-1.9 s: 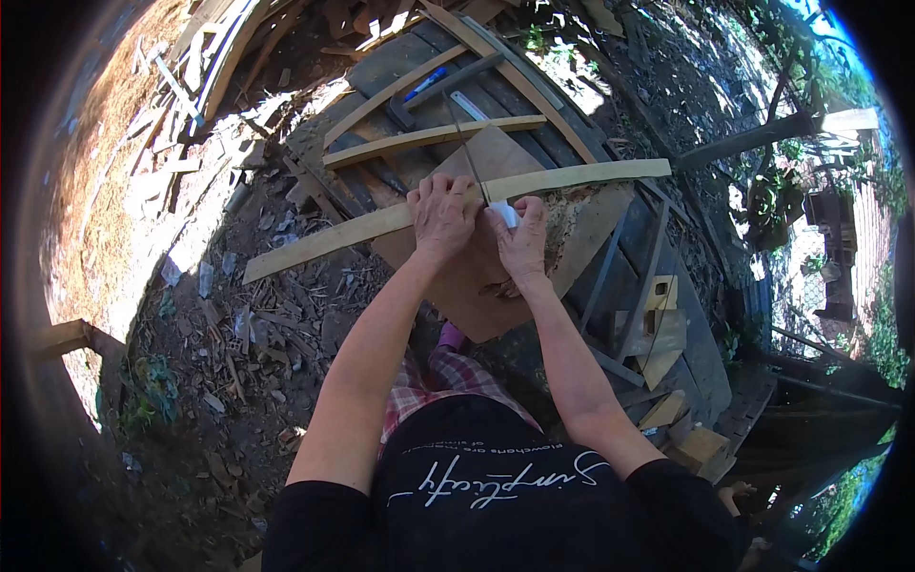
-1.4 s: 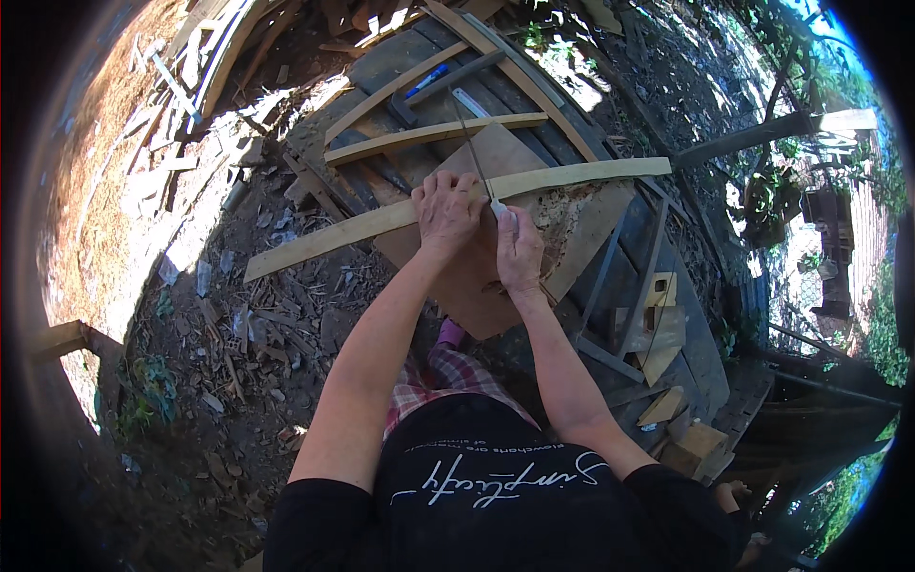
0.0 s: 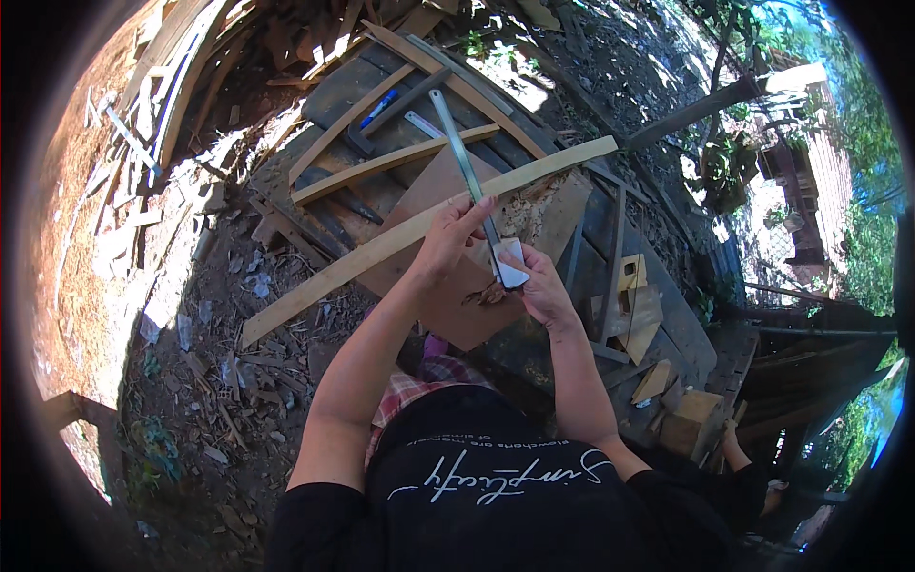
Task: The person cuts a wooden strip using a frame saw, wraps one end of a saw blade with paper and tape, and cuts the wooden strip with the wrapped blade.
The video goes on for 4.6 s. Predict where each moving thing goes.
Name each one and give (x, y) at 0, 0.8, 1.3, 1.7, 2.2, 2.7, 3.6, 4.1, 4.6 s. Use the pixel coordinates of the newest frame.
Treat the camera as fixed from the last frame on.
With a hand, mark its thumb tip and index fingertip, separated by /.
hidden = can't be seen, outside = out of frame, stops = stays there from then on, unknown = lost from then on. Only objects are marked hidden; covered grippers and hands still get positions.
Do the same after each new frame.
hacksaw blade: (472, 186) (527, 187) (528, 194) (537, 209) (511, 182) (533, 203) (487, 189) (461, 190) (451, 196)
white paper strip: (509, 263) (561, 243) (568, 258) (574, 265) (560, 248) (566, 250) (560, 229) (499, 256) (517, 224)
left hand: (481, 204)/(489, 207) (543, 218)/(547, 213) (543, 217)/(546, 225) (551, 228)/(555, 235) (548, 203)/(548, 213) (550, 213)/(552, 218) (514, 224)/(515, 221) (483, 184)/(482, 195) (480, 212)/(481, 213)
right hand: (506, 251)/(495, 250) (561, 240)/(571, 234) (562, 242)/(574, 244) (567, 248)/(577, 250) (547, 276)/(560, 265) (582, 243)/(583, 235) (605, 220)/(600, 205) (497, 308)/(494, 296) (557, 226)/(552, 215)

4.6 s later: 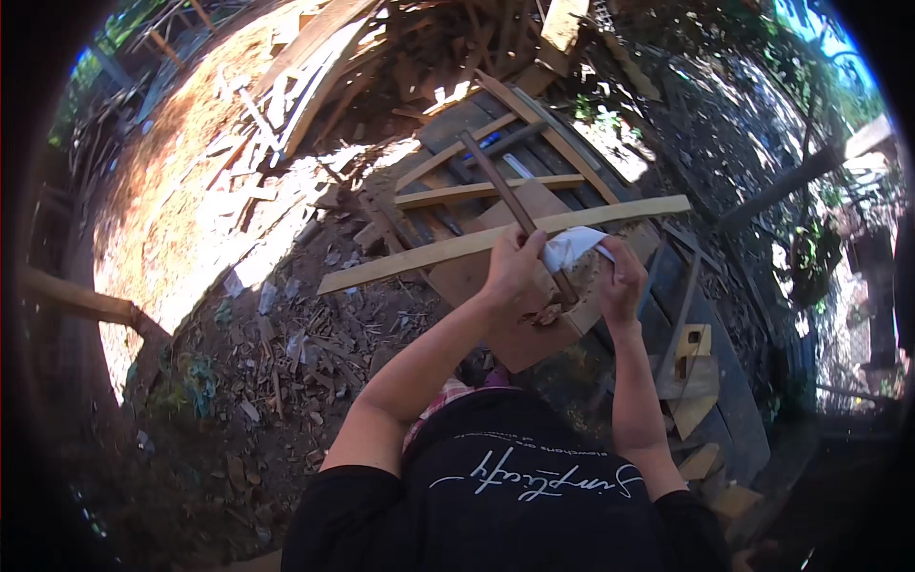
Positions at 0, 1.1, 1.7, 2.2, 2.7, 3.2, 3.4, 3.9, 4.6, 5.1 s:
hacksaw blade: (520, 214) (412, 192) (469, 253) (429, 246) (393, 253) (396, 224) (394, 220) (380, 236) (443, 228) (406, 214)
white paper strip: (572, 247) hidden hidden (482, 260) (482, 264) (483, 245) (482, 259) (482, 261) (517, 245) (516, 239)
left hand: (542, 231)/(544, 235) (437, 233)/(423, 224) (475, 276)/(465, 264) (446, 238)/(440, 230) (442, 255)/(444, 257) (445, 241)/(439, 241) (447, 241)/(438, 240) (449, 236)/(440, 230) (480, 239)/(476, 239) (481, 224)/(473, 221)
right hand: (607, 254)/(602, 242) (488, 300)/(481, 275) (476, 273)/(466, 264) (480, 280)/(469, 271) (490, 250)/(486, 231) (558, 209)/(553, 189) (553, 230)/(542, 215) (499, 264)/(477, 261) (541, 238)/(538, 226) (508, 311)/(506, 295)

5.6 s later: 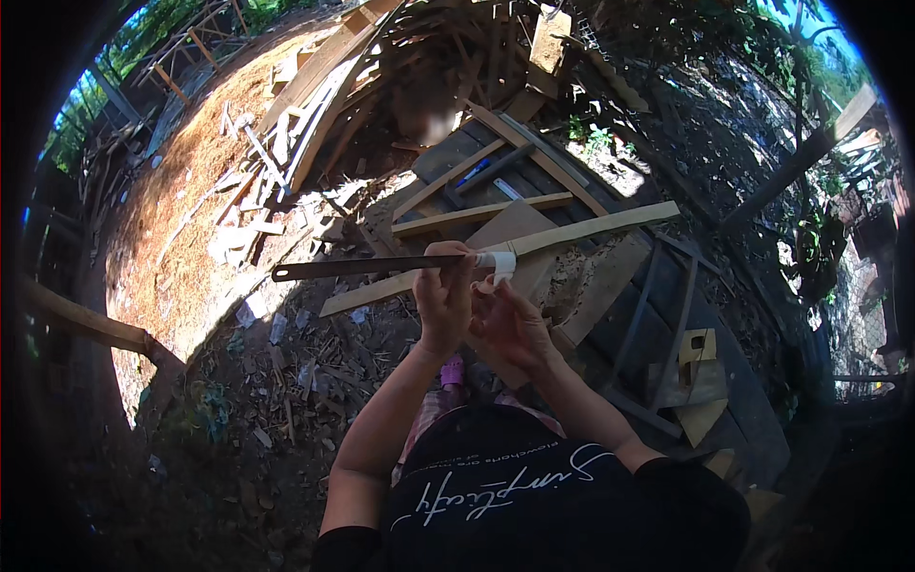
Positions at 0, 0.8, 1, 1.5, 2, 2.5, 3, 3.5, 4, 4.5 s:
hacksaw blade: (393, 263) (463, 242) (479, 242) (513, 258) (523, 255) (509, 253) (507, 235) (521, 250) (524, 253) (515, 228)
white paper strip: (499, 266) (516, 297) (522, 309) (536, 321) (537, 295) (521, 282) (517, 252) (539, 280) (550, 292) (533, 256)
long pale wooden strip: (508, 250) (508, 250) (508, 250) (508, 250) (506, 251) (503, 259) (505, 247) (506, 238) (511, 230) (505, 230)
left hand: (471, 259)/(464, 255) (490, 259)/(489, 260) (506, 269)/(500, 265) (533, 291)/(527, 281) (506, 272)/(495, 264) (499, 266)/(490, 246) (502, 253)/(494, 235) (509, 247)/(500, 231) stops
right hand: (513, 282)/(487, 270) (543, 299)/(537, 289) (551, 306)/(544, 298) (544, 327)/(533, 333) (536, 303)/(540, 310) (521, 289)/(528, 294) (523, 274)/(529, 280) (534, 280)/(540, 282) (540, 281)/(546, 285) (538, 273)/(543, 274)

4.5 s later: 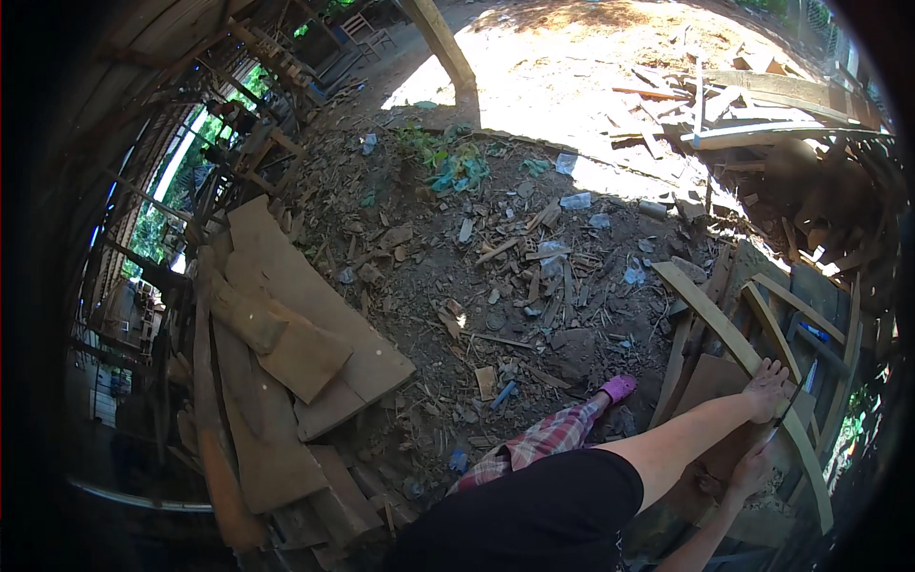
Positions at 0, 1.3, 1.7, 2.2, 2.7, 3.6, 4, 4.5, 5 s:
hacksaw blade: (788, 408) (775, 421) (775, 423) (776, 421) (785, 408) (777, 410) (778, 409) (769, 423) (770, 420)
white paper strip: (766, 439) (748, 462) (745, 468) (757, 450) (760, 442) (766, 425) (767, 424) (747, 453) (751, 447)
right hand: (753, 451)/(750, 455) (751, 453)/(749, 458) (751, 457)/(750, 463) (754, 448)/(754, 449) (764, 432)/(759, 438) (756, 438)/(753, 448) (759, 434)/(757, 444) (753, 445)/(750, 454) (753, 442)/(750, 452)

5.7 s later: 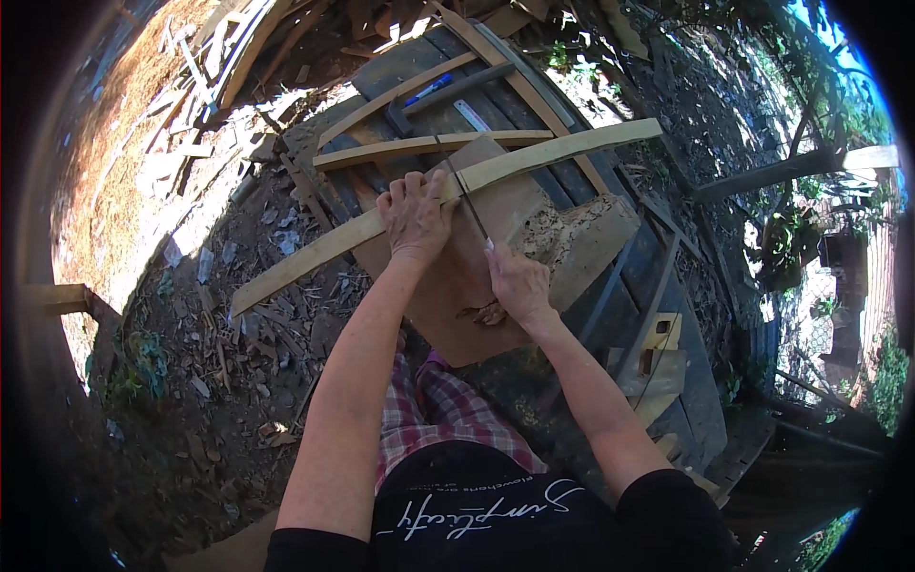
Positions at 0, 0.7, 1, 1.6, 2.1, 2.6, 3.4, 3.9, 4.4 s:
hacksaw blade: (470, 206) (460, 180) (467, 197) (452, 184) (452, 184) (460, 203) (460, 184) (477, 193) (477, 187)
white paper strip: (489, 246) (470, 203) (483, 233) (468, 221) (462, 217) (475, 244) (468, 208) hidden hidden
long pale wooden strip: (449, 187) (448, 188) (448, 189) (431, 167) (439, 194) (443, 190) (445, 191) (460, 186) (461, 184)
left hand: (450, 202)/(442, 172) (452, 203)/(444, 174) (453, 203)/(446, 174) (432, 177)/(424, 157) (420, 169)/(409, 174) (421, 168)/(411, 176) (433, 165)/(428, 179) (454, 169)/(449, 175) (457, 167)/(452, 170)
right hand: (485, 243)/(497, 250) (474, 221)/(486, 229) (482, 236)/(493, 243) (470, 230)/(481, 238) (464, 232)/(475, 240) (471, 247)/(484, 253) (469, 217)/(478, 224) (480, 227)/(484, 228) (484, 224)/(489, 217)

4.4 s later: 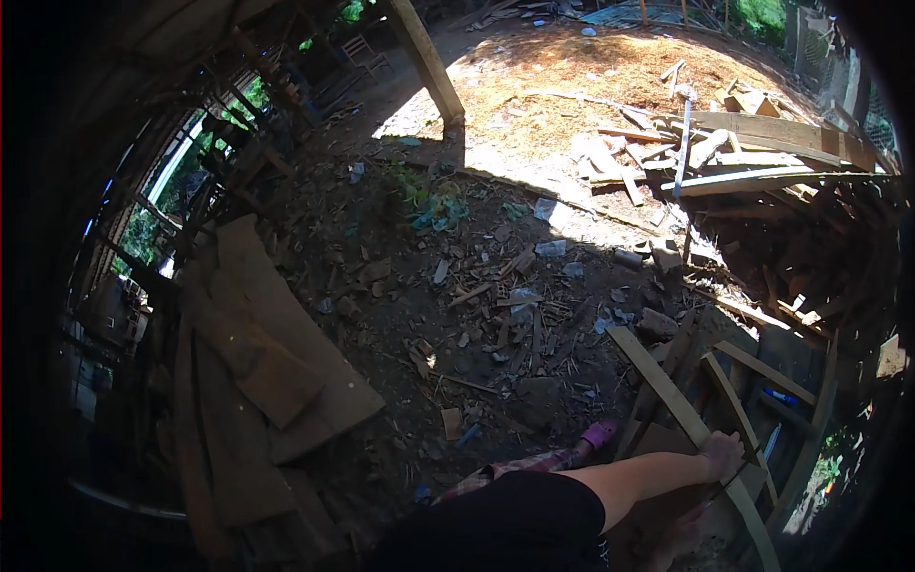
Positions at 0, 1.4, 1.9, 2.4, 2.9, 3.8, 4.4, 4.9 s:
left hand: (735, 460)/(731, 456) (737, 461)/(730, 457) (739, 459)/(731, 454) (737, 457)/(732, 453) (738, 457)/(732, 451) (738, 443)/(726, 440) stops
right hand: (701, 504)/(705, 503) (703, 503)/(707, 502) (704, 503)/(708, 501) (702, 503)/(704, 501) (705, 499)/(704, 505) (687, 514)/(681, 524) (689, 514)/(681, 525) (695, 506)/(688, 517)

